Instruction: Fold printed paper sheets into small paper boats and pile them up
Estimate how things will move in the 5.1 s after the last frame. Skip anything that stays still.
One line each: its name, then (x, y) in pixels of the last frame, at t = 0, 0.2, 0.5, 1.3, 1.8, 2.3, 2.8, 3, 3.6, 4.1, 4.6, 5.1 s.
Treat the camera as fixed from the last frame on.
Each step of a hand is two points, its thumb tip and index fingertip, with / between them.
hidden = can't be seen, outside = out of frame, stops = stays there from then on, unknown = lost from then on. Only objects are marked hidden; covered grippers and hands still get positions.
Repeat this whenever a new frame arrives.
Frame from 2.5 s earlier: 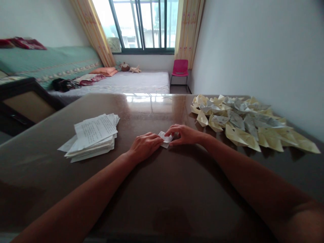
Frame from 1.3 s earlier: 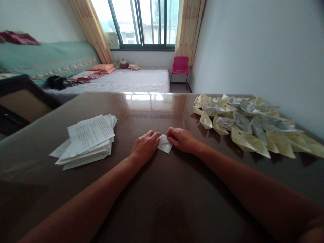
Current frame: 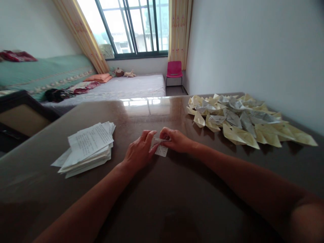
small printed paper boat: (160, 146) (159, 144) (158, 135) (161, 141) (162, 141) (162, 140) (162, 141) (161, 140) (161, 138) (160, 135) (158, 140) (159, 140)
left hand: (156, 144)/(156, 135) (156, 142)/(156, 141) (154, 140)/(152, 140) (157, 143)/(156, 145) (157, 143)/(160, 140) (159, 149)/(162, 141) (155, 152)/(155, 149) (156, 146)/(156, 145) (153, 143)/(155, 139) (156, 141)/(155, 134) (157, 144)/(159, 132) (156, 141)/(155, 136)
right hand: (162, 144)/(162, 140) (160, 141)/(161, 136) (161, 142)/(162, 138) (167, 139)/(166, 140) (166, 138)/(166, 136) (170, 145)/(169, 145) (173, 147)/(173, 150) (167, 139)/(167, 138) (167, 141)/(166, 141) (168, 140)/(160, 135) (160, 143)/(157, 135) (164, 141)/(161, 136)

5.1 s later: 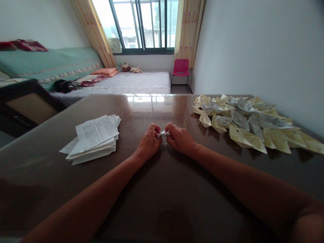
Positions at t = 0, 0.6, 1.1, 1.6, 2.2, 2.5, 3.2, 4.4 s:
left hand: (161, 136)/(160, 132) (162, 141)/(164, 142) (162, 145)/(165, 143) (168, 153)/(169, 141) (167, 147)/(167, 147) (164, 143)/(162, 138) (161, 138)/(161, 137) (159, 143)/(162, 134)
right hand: (169, 137)/(166, 133) (174, 140)/(171, 140) (170, 142)/(170, 141) (170, 142)/(167, 139) (168, 138)/(168, 134) (168, 142)/(166, 136) (167, 135)/(167, 136) (171, 129)/(172, 131)

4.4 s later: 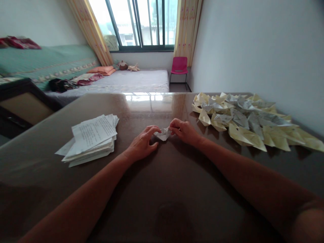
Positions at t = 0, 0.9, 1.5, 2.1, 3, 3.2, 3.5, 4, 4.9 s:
small printed paper boat: (164, 134) (168, 136) (167, 138) (166, 137) (165, 136) (163, 136) (164, 136) (168, 137) (231, 116)
left hand: (158, 143)/(161, 133) (162, 142)/(157, 142) (164, 143)/(159, 143) (161, 141)/(159, 142) (156, 145)/(158, 141) (153, 142)/(154, 143) (155, 140)/(158, 142) (156, 140)/(157, 143) (153, 135)/(158, 131)
right hand: (170, 128)/(171, 130) (168, 143)/(165, 131) (167, 140)/(166, 138) (170, 139)/(170, 138) (172, 140)/(170, 131) (173, 139)/(173, 136) (169, 142)/(170, 140) (165, 139)/(167, 140) (238, 116)/(241, 119)

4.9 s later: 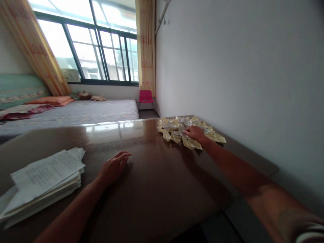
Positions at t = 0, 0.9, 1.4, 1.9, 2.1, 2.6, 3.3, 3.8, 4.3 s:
white printed paper sheet: (46, 173) (46, 173) (46, 173) (58, 170) (58, 170) (58, 169) (55, 172) (101, 151) (131, 145)
left hand: (128, 158)/(132, 155) (64, 189)/(60, 185) (76, 167)/(75, 164) (68, 173)/(64, 170) unknown
right hand: (186, 131)/(188, 133) (159, 168)/(157, 169) (160, 168)/(157, 169) (160, 168)/(157, 169) (160, 168)/(158, 169) (160, 169)/(158, 170) (160, 167)/(159, 169) (131, 149)/(128, 151) (138, 147)/(140, 150)

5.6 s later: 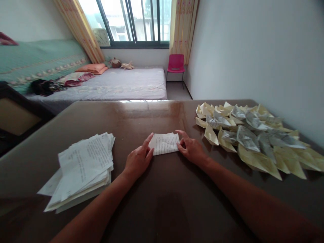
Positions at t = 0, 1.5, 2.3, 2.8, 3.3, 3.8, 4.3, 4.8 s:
white printed paper sheet: (165, 143) (162, 142) (163, 142) (162, 144) (161, 143) (157, 140) (163, 149) (163, 146)
left hand: (152, 149)/(152, 135) (168, 164)/(171, 150) (163, 164)/(167, 151) (154, 158)/(154, 157) (150, 156)/(155, 153) (155, 157)/(161, 150) (157, 158)/(162, 156) (148, 160)/(157, 157)
right hand: (178, 145)/(176, 132) (175, 143)/(170, 141) (168, 177)/(168, 147) (175, 159)/(174, 146) (174, 148)/(173, 147) (165, 151)/(167, 152) (172, 154)/(170, 155) (171, 143)/(173, 145)

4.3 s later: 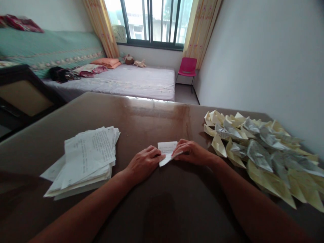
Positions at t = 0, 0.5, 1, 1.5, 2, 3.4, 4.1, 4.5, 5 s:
white printed paper sheet: (168, 152) (168, 149) (167, 149) (168, 149) (168, 148) (169, 148) (166, 143) (171, 148) (166, 147)
left hand: (160, 160)/(165, 159) (150, 161)/(160, 159) (155, 156)/(161, 151) (167, 172)/(169, 153) (167, 173)/(168, 155) (162, 158)/(166, 145) (159, 151)/(161, 140) (157, 149)/(159, 139) (161, 159)/(163, 156)
right hand: (177, 159)/(174, 159) (175, 147)/(178, 149) (175, 147)/(177, 149) (175, 146)/(178, 148) (176, 146)/(177, 144) (177, 157)/(176, 158) (172, 147)/(175, 132) (176, 139)/(175, 134) (167, 163)/(168, 150)

